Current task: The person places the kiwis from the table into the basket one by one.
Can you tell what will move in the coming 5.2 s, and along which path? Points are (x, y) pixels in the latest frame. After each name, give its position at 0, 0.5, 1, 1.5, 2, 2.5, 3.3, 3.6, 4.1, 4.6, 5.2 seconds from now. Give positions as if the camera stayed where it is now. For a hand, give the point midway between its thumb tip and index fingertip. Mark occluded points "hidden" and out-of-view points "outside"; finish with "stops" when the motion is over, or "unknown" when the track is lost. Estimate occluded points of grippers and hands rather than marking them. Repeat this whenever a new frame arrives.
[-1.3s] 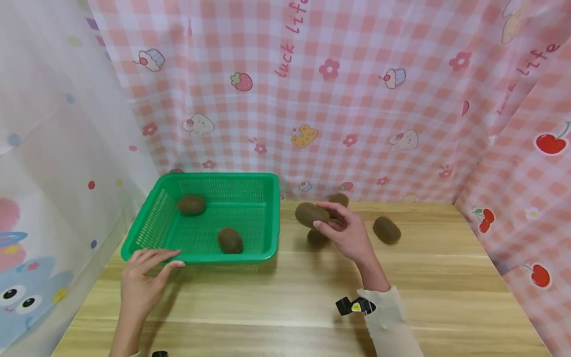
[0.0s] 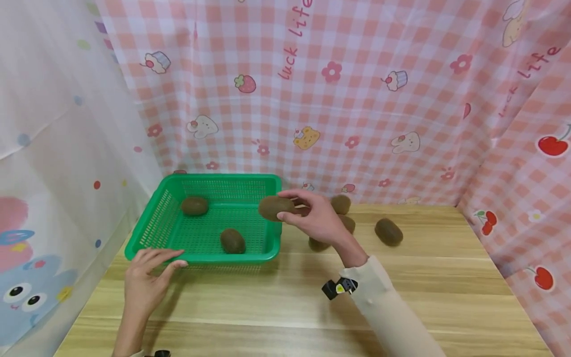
brown kiwi: (276, 208) (265, 210) (258, 217) (251, 242) stops
right hand: (277, 204) (265, 206) (258, 213) (259, 221) (259, 222) (264, 221) (286, 222) (297, 219) (315, 212) (332, 206) (357, 204)

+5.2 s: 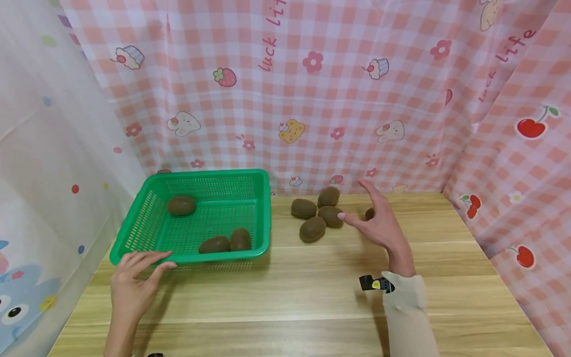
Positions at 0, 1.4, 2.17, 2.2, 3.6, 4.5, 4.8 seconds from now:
brown kiwi: (372, 215) (372, 215) (376, 219) (376, 219) (360, 211) (347, 208) (341, 209)
right hand: (345, 196) (367, 209) (369, 215) (369, 215) (355, 209) (342, 205) (338, 205)

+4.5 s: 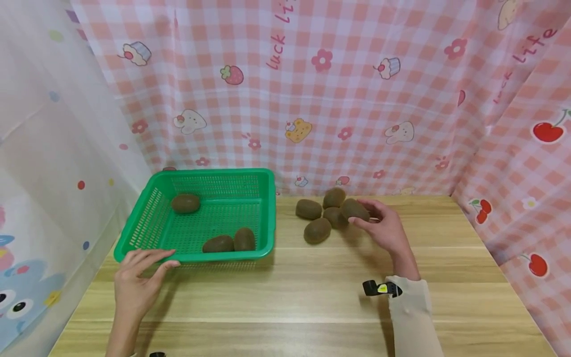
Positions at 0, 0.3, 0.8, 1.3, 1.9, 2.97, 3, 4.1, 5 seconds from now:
brown kiwi: (355, 211) (351, 212) (343, 214) (339, 211) (321, 212) (286, 208) (285, 207) (257, 196) (249, 204)
right hand: (348, 207) (345, 206) (339, 207) (335, 206) (319, 208) (286, 203) (285, 203) (257, 191) (249, 200)

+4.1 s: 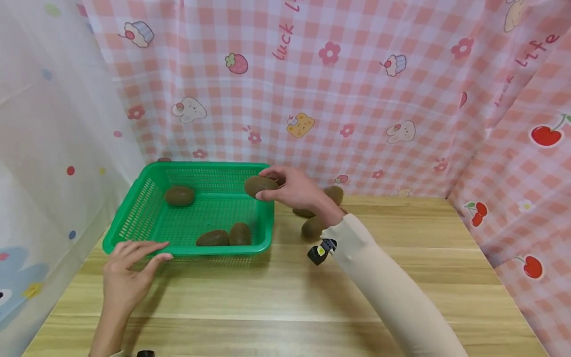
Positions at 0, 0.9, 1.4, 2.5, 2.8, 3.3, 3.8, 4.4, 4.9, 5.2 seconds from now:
brown kiwi: (260, 187) (251, 195) (239, 199) stops
right hand: (256, 185) (248, 194) (249, 190) (279, 167) (294, 168) (313, 177) (325, 189) (338, 199) (336, 207) (333, 210)

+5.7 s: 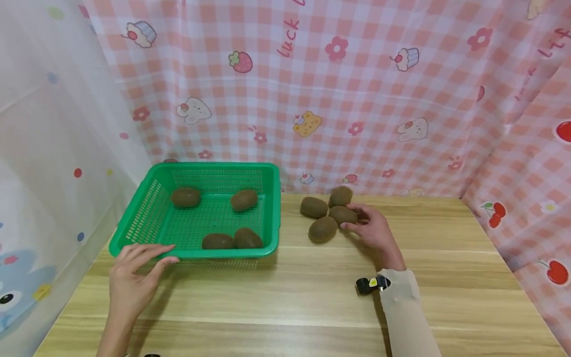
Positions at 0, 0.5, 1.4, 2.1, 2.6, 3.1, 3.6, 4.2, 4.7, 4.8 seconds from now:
brown kiwi: (344, 216) (344, 216) (348, 207) (346, 203) (347, 203) (346, 201) (335, 202) (317, 201) (302, 195) (301, 194)
right hand: (340, 213) (342, 212) (345, 205) (343, 201) (344, 200) (343, 199) (331, 200) (314, 198) (301, 193) (299, 191)

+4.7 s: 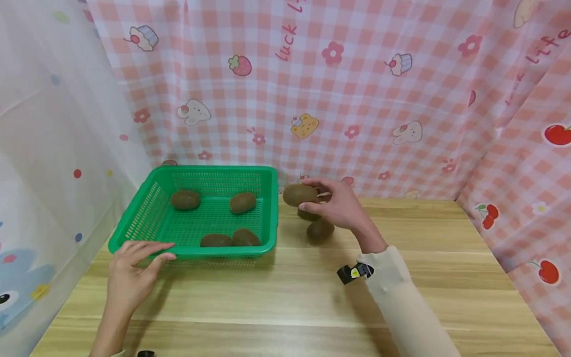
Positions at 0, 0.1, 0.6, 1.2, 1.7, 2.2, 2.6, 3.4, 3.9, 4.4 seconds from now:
brown kiwi: (300, 195) (298, 194) (286, 184) (266, 186) (261, 189) (257, 195) (241, 199) stops
right hand: (299, 194) (297, 192) (285, 184) (265, 186) (259, 188) (258, 195) (258, 192) (265, 177) (282, 172) (302, 184)

